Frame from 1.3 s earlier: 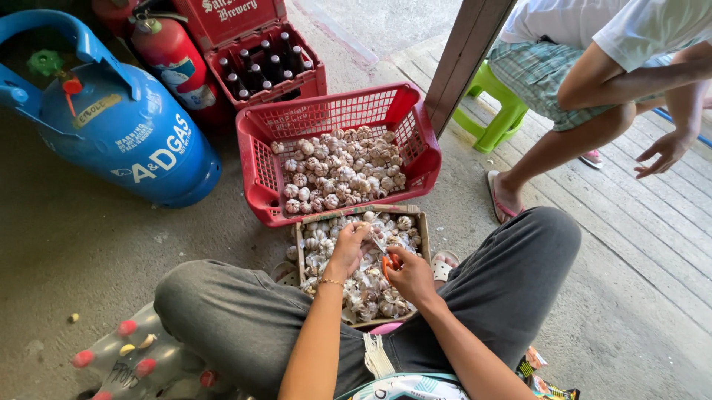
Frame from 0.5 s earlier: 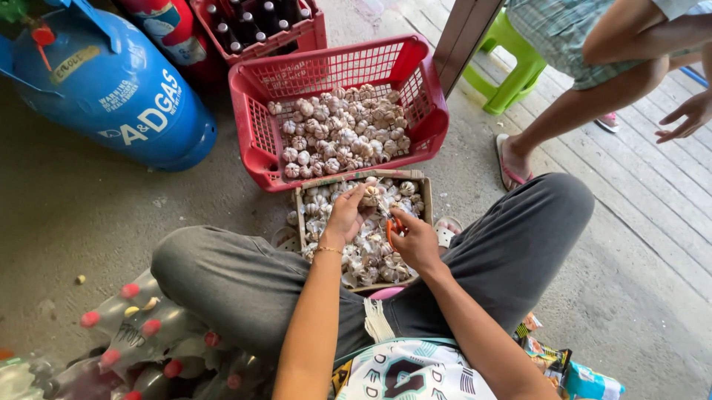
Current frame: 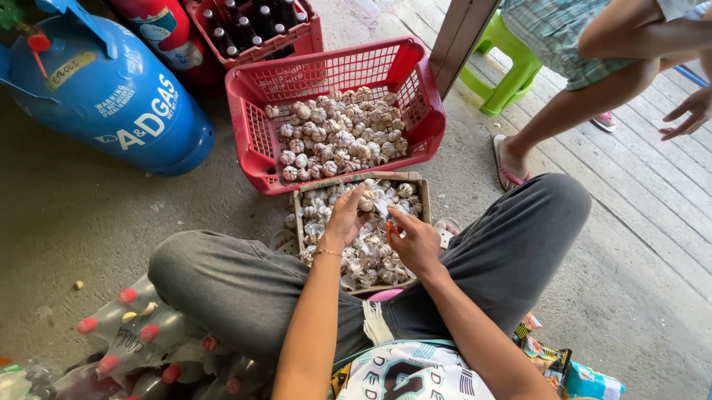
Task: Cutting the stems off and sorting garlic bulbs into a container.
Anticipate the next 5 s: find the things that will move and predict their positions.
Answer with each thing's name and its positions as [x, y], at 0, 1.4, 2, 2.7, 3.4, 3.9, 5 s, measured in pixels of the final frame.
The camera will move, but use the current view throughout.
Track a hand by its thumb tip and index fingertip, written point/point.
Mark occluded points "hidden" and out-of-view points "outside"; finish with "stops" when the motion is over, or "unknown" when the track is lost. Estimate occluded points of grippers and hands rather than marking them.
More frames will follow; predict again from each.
orange-handled scissors: [390, 222] [388, 227] [390, 226] [393, 228] [391, 233] [389, 247] [387, 228]
garlic bulb: [366, 202] [366, 211] [366, 201] [368, 198] [354, 151] hidden hidden
left hand: [361, 186]/[369, 191] [362, 190]/[370, 211] [366, 193]/[369, 188] [366, 193]/[366, 184] [345, 168]/[344, 156] [361, 224]/[354, 217] [361, 227]/[344, 213]
right hand: [389, 227]/[389, 209] [387, 232]/[388, 218] [386, 231]/[390, 218] [388, 232]/[392, 218] [385, 236]/[390, 226] [388, 248]/[393, 244] [382, 230]/[389, 231]

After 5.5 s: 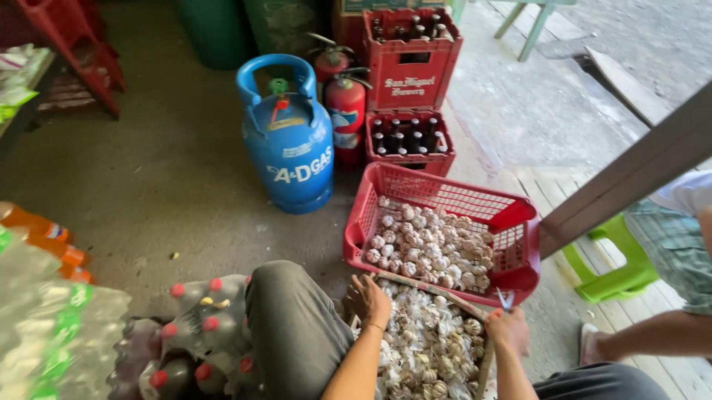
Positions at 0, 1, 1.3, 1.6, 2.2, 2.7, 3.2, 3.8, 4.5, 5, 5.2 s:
orange-handled scissors: [507, 308] [453, 284] [448, 273] [445, 273] [443, 274] [426, 294] [423, 300] [418, 298] [410, 297] [401, 303] [402, 302]
cardboard box of garlic: [425, 343] [406, 310] [398, 302] [392, 299] [392, 300] [394, 294] stops
garlic bulb: hidden hidden hidden hidden hidden [402, 284] [400, 272] [381, 292] [385, 282] [380, 291] [383, 289]
left hand: [374, 288]/[363, 276] [341, 304]/[341, 309] [335, 299]/[336, 302] [345, 288]/[342, 290] [422, 313]/[425, 309] [411, 285]/[412, 285] [400, 265]/[406, 265] [388, 290]/[385, 289] [379, 276]/[383, 274] stops
right hand: [492, 314]/[504, 313] [449, 289]/[453, 278] [443, 279]/[448, 269] [440, 270]/[446, 262] [441, 277]/[445, 268] [422, 299]/[425, 287] [418, 304]/[419, 291] [414, 299]/[413, 287] [409, 303]/[411, 292] [400, 306]/[400, 295] [399, 305]/[400, 299]

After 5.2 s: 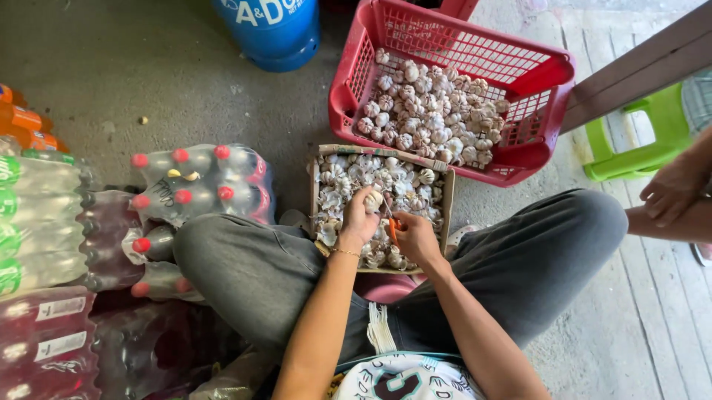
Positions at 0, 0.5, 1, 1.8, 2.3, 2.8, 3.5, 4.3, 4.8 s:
orange-handled scissors: [392, 222] [390, 223] [394, 231] [397, 233] [396, 230] [398, 234] [396, 231] [399, 235] [407, 232]
left hand: [369, 187]/[379, 183] [367, 185]/[375, 183] [370, 182]/[370, 184] [367, 180]/[376, 191] [372, 180]/[375, 197] [365, 179]/[375, 191] [372, 181]/[371, 196] [371, 182]/[378, 197] [360, 181]/[373, 194]
right hand: [388, 226]/[390, 218] [387, 227]/[390, 218] [384, 232]/[388, 225] [387, 234]/[386, 230] [393, 232]/[397, 222] [389, 235]/[384, 233] [393, 236]/[399, 221] [393, 240]/[397, 236] [397, 234]/[387, 236]

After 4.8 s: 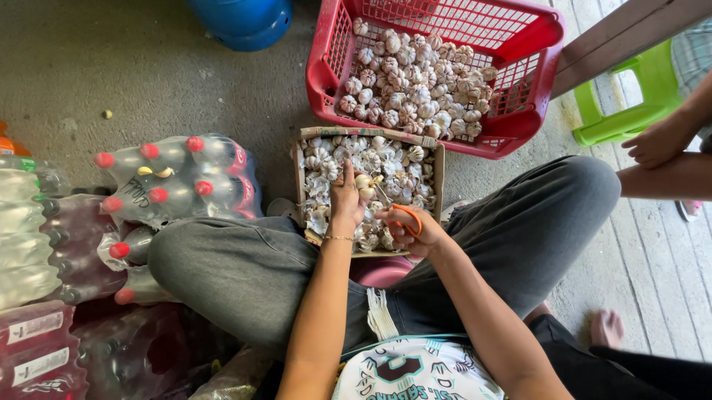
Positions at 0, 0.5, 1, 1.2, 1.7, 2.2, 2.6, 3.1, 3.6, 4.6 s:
garlic bulb: [365, 187] [365, 186] [367, 184] [368, 182] [361, 178] [367, 180] [364, 179] [370, 180] [380, 189] [377, 190]
left hand: [346, 162]/[360, 175] [357, 163]/[363, 179] [358, 163]/[369, 178] [371, 166]/[370, 183] [365, 168]/[360, 172] [371, 169]/[364, 178] [376, 169]/[363, 181] [378, 174]/[370, 180] [377, 176]/[378, 190] [374, 172]/[371, 187]
right hand: [388, 214]/[378, 217] [384, 224]/[390, 211] [384, 223]/[390, 217] [387, 220]/[392, 214] [385, 220]/[394, 205] [391, 219]/[392, 211] [392, 216]/[395, 203] [397, 215]/[398, 210] [397, 221]/[395, 223] [396, 223]/[393, 225]

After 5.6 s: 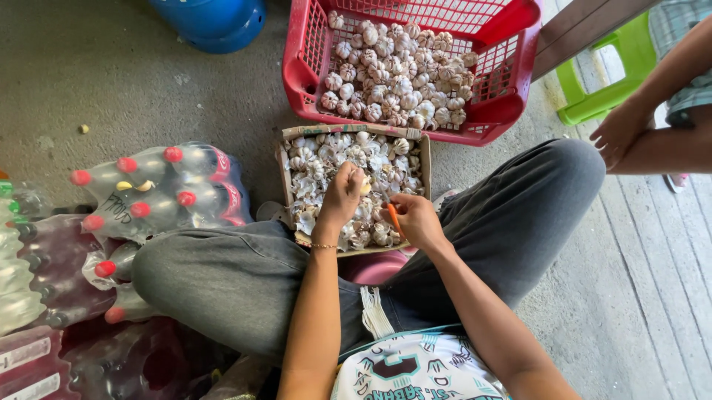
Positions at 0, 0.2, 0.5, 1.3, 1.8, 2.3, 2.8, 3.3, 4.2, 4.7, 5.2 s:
left hand: [361, 169]/[357, 183] [352, 159]/[352, 181] [347, 121]/[347, 140] [359, 182]/[353, 174] [365, 173]/[373, 166] [367, 168]/[371, 169] [359, 161]/[363, 174] [354, 156]/[370, 166] [362, 163]/[374, 175] [361, 163]/[374, 171] [360, 165]/[372, 179]
right hand: [377, 214]/[385, 213] [389, 207]/[393, 207] [393, 204]/[397, 204] [388, 209]/[394, 199] [388, 207]/[396, 192] [390, 198]/[393, 182] [379, 208]/[380, 202] [374, 213]/[371, 206] [375, 213]/[377, 214] [374, 213]/[379, 209] [377, 211]/[382, 211]

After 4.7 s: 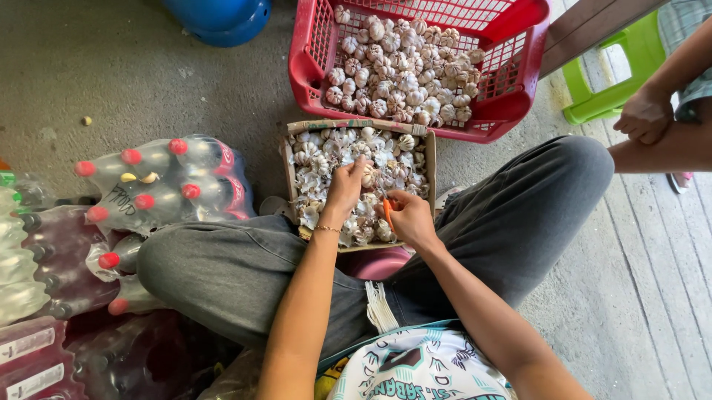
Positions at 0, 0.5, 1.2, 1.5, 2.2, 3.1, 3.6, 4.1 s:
garlic bulb: [367, 176] [365, 179] [362, 176] [359, 173] [350, 172] [360, 175] stops
left hand: [362, 158]/[375, 166] [362, 161]/[373, 175] [356, 156]/[371, 163] [356, 153]/[365, 162] [353, 159]/[351, 156] [358, 150]/[375, 162] [354, 148]/[371, 164] [349, 147]/[368, 164]

